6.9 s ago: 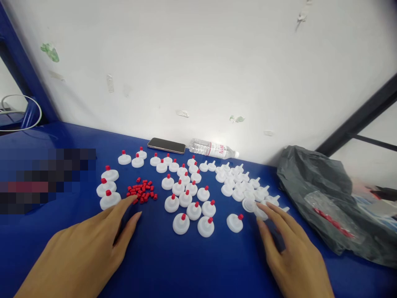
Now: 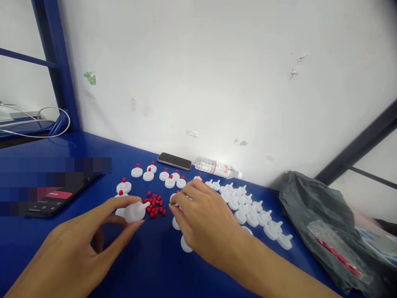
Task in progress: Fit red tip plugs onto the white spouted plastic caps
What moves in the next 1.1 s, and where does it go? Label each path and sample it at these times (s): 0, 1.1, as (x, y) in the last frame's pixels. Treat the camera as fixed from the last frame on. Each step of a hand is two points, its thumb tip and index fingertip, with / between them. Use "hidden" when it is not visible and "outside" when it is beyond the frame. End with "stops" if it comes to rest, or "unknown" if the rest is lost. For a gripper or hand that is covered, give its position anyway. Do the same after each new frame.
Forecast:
left hand: (128, 213)/(133, 197) (149, 222)/(148, 204)
right hand: (172, 207)/(172, 214) (164, 216)/(161, 216)

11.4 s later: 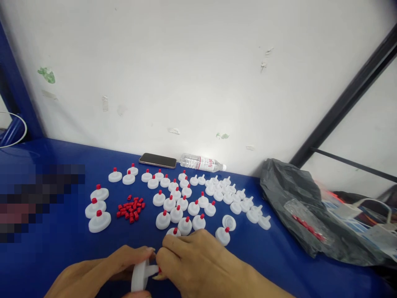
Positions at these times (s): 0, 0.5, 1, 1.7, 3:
white spouted cap: (194, 181) (194, 181) (194, 181) (192, 180) (137, 283)
red tip plug: (159, 270) (202, 236) (202, 236) (202, 236) hidden
right hand: (156, 273)/(159, 270) (211, 176)/(225, 197) (196, 183)/(200, 176) (193, 182)/(195, 174) (135, 291)/(143, 275)

